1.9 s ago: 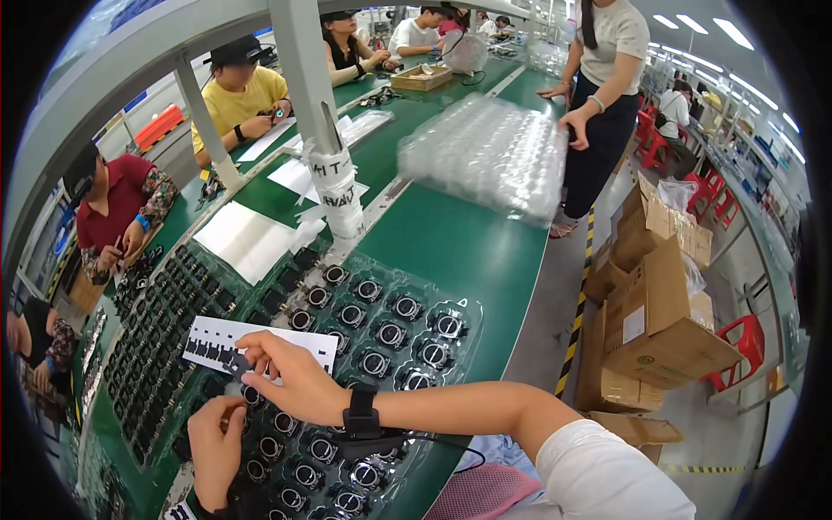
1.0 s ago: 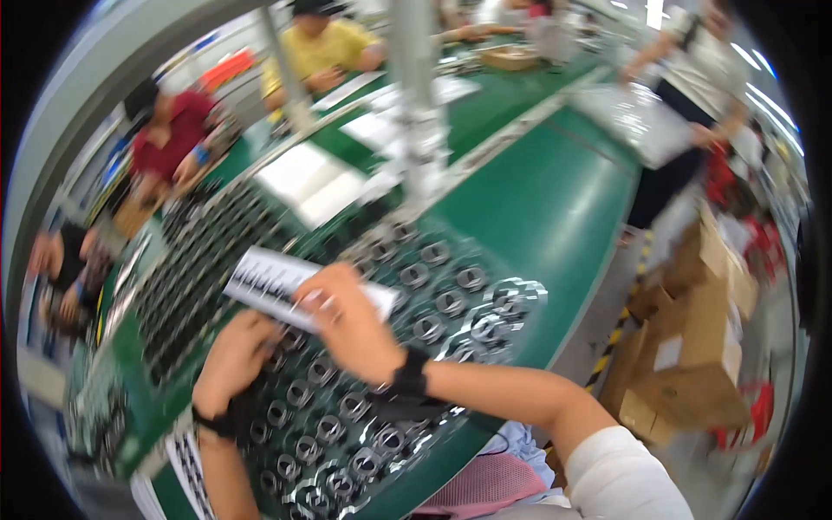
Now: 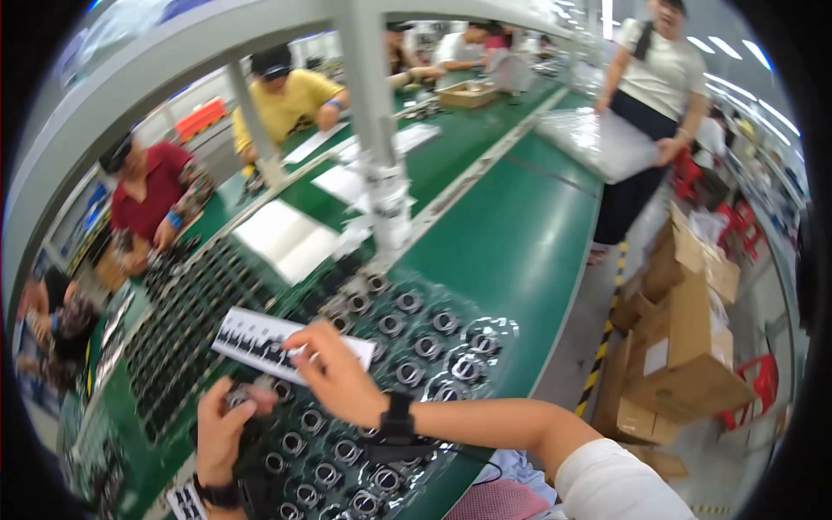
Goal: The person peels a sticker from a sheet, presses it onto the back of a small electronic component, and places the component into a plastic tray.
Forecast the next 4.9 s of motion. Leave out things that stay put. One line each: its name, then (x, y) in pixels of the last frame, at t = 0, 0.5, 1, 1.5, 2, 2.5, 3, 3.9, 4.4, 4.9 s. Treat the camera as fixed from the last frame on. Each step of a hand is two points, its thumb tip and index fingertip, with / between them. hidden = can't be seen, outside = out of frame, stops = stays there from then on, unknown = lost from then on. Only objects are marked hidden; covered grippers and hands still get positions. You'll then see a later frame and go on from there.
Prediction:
white sheet of black stickers: (286, 346) (286, 338) (286, 338) (286, 338) (286, 338) (284, 337) (281, 331) (282, 329) (259, 357) (239, 348)
small black electronic component: (237, 396) (263, 385) (271, 388) (285, 390) (287, 388) (271, 392) (254, 391) (270, 410) hidden hidden
black sticker: hidden hidden (270, 376) (287, 377) (288, 379) (270, 390) (252, 388) hidden hidden hidden
black sticker: hidden hidden hidden hidden hidden hidden hidden hidden (312, 384) (292, 369)
left hand: (254, 405)/(246, 398) (264, 399)/(255, 371) (278, 405)/(265, 371) (291, 407)/(279, 370) (293, 406)/(281, 369) (270, 395)/(262, 381) (253, 396)/(249, 379) (263, 403)/(252, 400) (276, 372)/(285, 362) (278, 377)/(282, 368)
right hand: (298, 358)/(291, 345) (288, 363)/(287, 352) (285, 376)/(285, 365) (304, 385)/(300, 378) (305, 384)/(299, 375) (316, 357)/(300, 317) (328, 370)/(308, 333) (309, 360)/(296, 327) (296, 396)/(290, 325) (300, 383)/(295, 359)

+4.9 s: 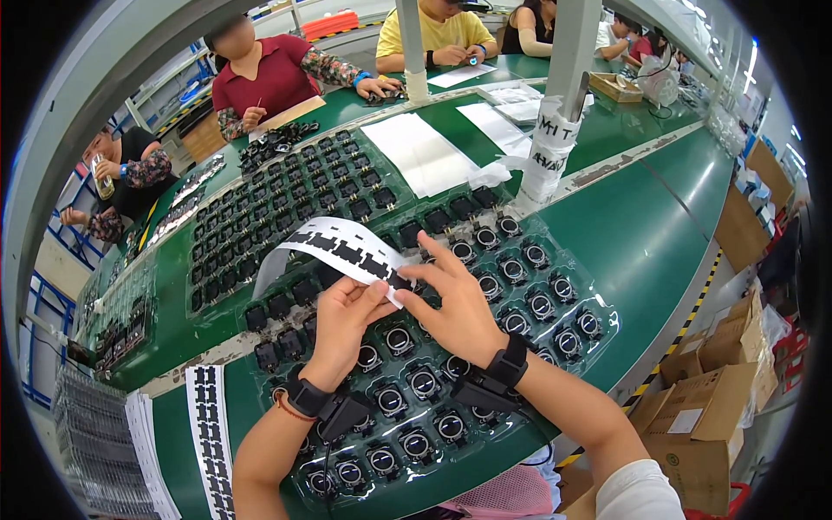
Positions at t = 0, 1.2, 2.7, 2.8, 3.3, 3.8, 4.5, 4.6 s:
white sheet of black stickers: (341, 242) (365, 257) (339, 277) stops
small black electronic component: hidden hidden (387, 301) (388, 302) (389, 303) (370, 298) stops
black sticker: (399, 281) (422, 256) (393, 294) (393, 296) (393, 298) (370, 296) stops
left hand: (381, 284)/(387, 276) (360, 302)/(373, 286) (392, 322)/(395, 286) (392, 323)/(397, 286) (393, 325)/(397, 288) (368, 304)/(373, 281) (374, 308)/(375, 286) (375, 309)/(375, 286)
right hand: (404, 297)/(408, 272) (425, 270)/(430, 248) (404, 305)/(408, 299) (405, 305)/(410, 301) (410, 305)/(408, 298) (420, 299)/(410, 268) (425, 319)/(415, 284) (425, 319)/(416, 284)

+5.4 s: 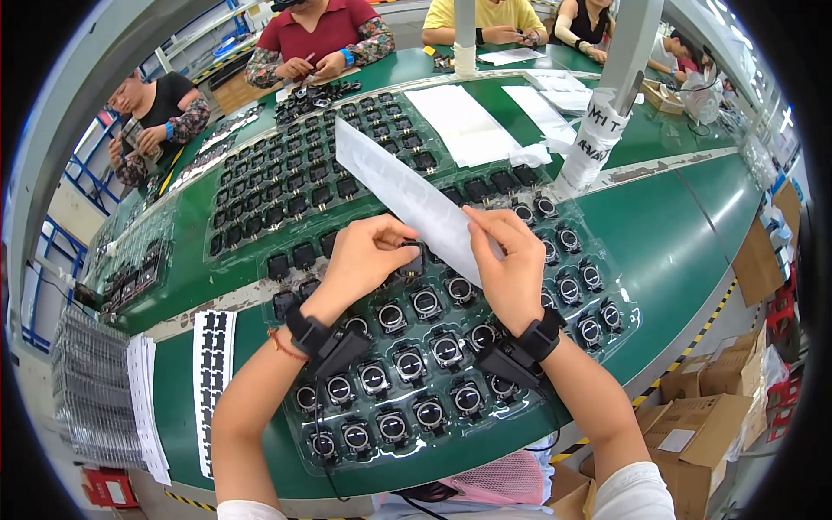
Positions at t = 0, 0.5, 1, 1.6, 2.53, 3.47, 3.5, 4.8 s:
white sheet of black stickers: (413, 195) (410, 185) (393, 213) (398, 203) (407, 204) (401, 215) (401, 215) (397, 207)
black sticker: hidden hidden (454, 243) (442, 240) (451, 246) (467, 234) (468, 235) (439, 250)
left hand: (411, 249)/(410, 235) (403, 253)/(395, 242) (423, 239)/(437, 237) (422, 245)/(432, 232) (417, 246)/(427, 235) (420, 251)/(422, 228) (421, 251)/(422, 228) (433, 260)/(433, 243)
right hand: (479, 228)/(471, 210) (479, 226)/(470, 206) (454, 252)/(447, 227) (452, 253)/(456, 248) (465, 241)/(470, 237) (480, 227)/(481, 227) (479, 226)/(481, 226) (453, 250)/(450, 248)

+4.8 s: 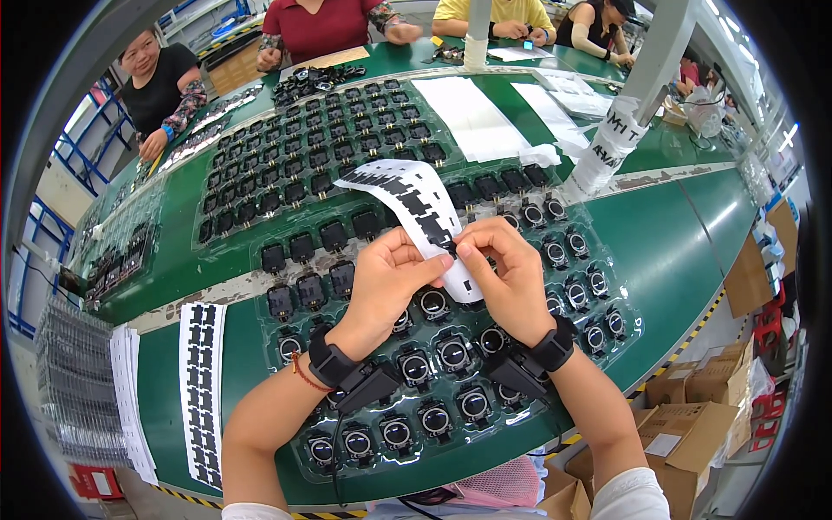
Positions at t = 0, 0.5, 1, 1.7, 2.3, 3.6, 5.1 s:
white sheet of black stickers: (413, 201) (414, 203) (409, 205) (408, 214) (421, 233) (422, 221) (450, 194)
left hand: (444, 259)/(444, 240) (451, 262)/(439, 242) (451, 264)/(439, 243) (447, 266)/(438, 239) (447, 270)/(445, 237) (423, 245)/(438, 245) (430, 241)/(445, 227)
right hand: (465, 249)/(462, 247) (469, 244)/(464, 250) (469, 245)/(461, 250) (466, 245)/(459, 248) (470, 243)/(469, 242) (461, 253)/(464, 248) (494, 215)/(496, 205)

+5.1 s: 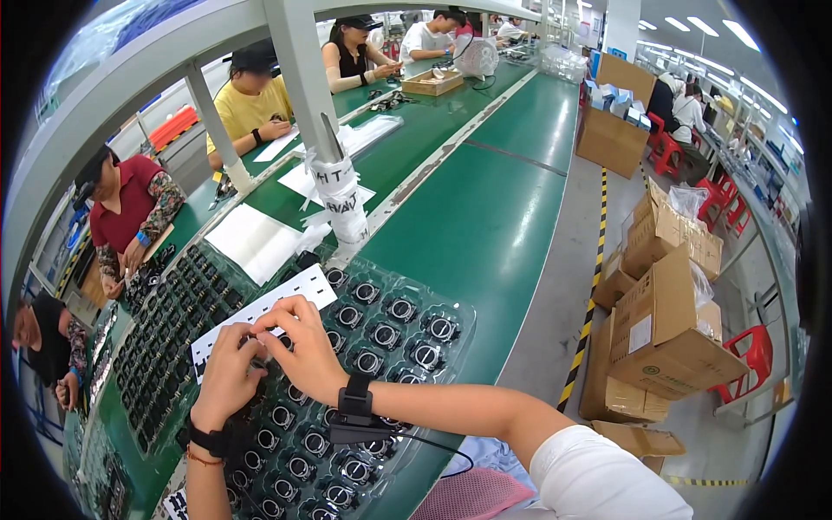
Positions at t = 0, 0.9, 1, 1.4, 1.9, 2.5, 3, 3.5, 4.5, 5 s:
white sheet of black stickers: (260, 311) (260, 311) (260, 311) (260, 311) (260, 311) (260, 311) (260, 311) (260, 311) (260, 311) (252, 327)
small black electronic component: (257, 360) (262, 368) (263, 370) (263, 371) (257, 365) (257, 367) (269, 366) (272, 369) (268, 358) (277, 364)
black sticker: hidden hidden hidden (252, 353) (253, 352) (255, 353) (268, 358) (273, 362) (266, 355) (276, 361)
black sticker: hidden hidden hidden hidden hidden hidden (275, 318) (275, 318) (290, 318) (296, 319)
left hand: (258, 370)/(256, 356) (273, 385)/(254, 355) (273, 385)/(254, 357) (275, 386)/(253, 359) (263, 382)/(247, 353) (268, 387)/(251, 357) (282, 384)/(261, 351) (286, 385)/(265, 351) (266, 358)/(260, 344) (271, 358)/(263, 351)
right hand: (267, 332)/(263, 323) (263, 331)/(263, 327) (266, 333)/(264, 328) (265, 350)/(265, 341) (265, 346)/(265, 339) (266, 348)/(266, 340) (281, 361)/(280, 354) (284, 361)/(281, 353) (307, 339)/(298, 319) (313, 316)/(309, 290)

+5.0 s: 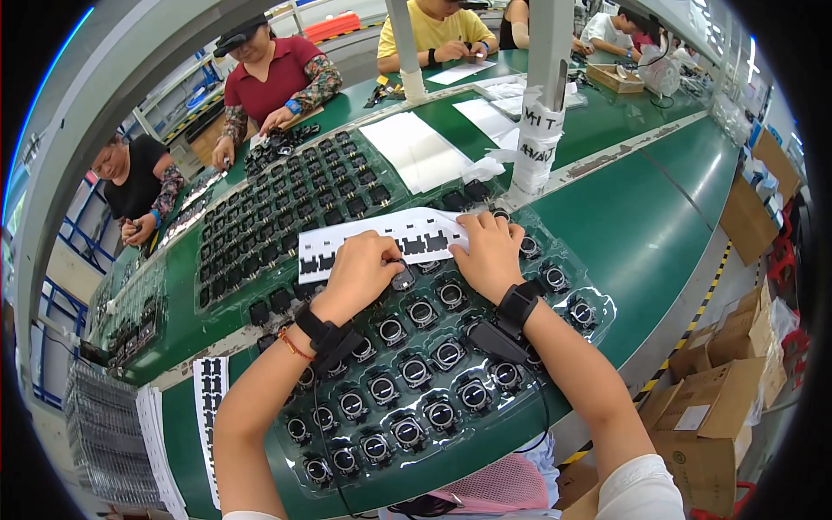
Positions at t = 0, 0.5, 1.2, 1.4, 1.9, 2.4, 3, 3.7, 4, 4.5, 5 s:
white sheet of black stickers: (390, 231) (398, 196) (405, 200) (393, 197) (399, 217) (386, 230) (381, 237) (380, 237) (385, 225) (379, 234) (372, 239)
black sticker: (438, 242) (444, 210) (431, 232) (434, 229) (431, 232) (445, 222) (437, 228) (435, 234) (458, 212) (450, 203) (461, 196)
left hand: (398, 268)/(393, 259) (415, 263)/(411, 247) (410, 232)/(417, 224) (416, 234)/(423, 224) (421, 245)/(414, 222) (430, 249)/(422, 229) (431, 253)/(420, 232) (425, 249)/(414, 232) (424, 237)/(416, 223) (425, 264)/(446, 253) (438, 276)/(421, 265)
right hand: (459, 247)/(465, 220) (465, 215)/(469, 208) (434, 242)/(438, 225) (437, 241)/(442, 232) (440, 239)/(444, 233) (453, 224)/(459, 229) (439, 234)/(446, 242) (438, 238)/(444, 244) (462, 214)/(464, 219) (459, 222)/(465, 192) (462, 216)/(463, 208)

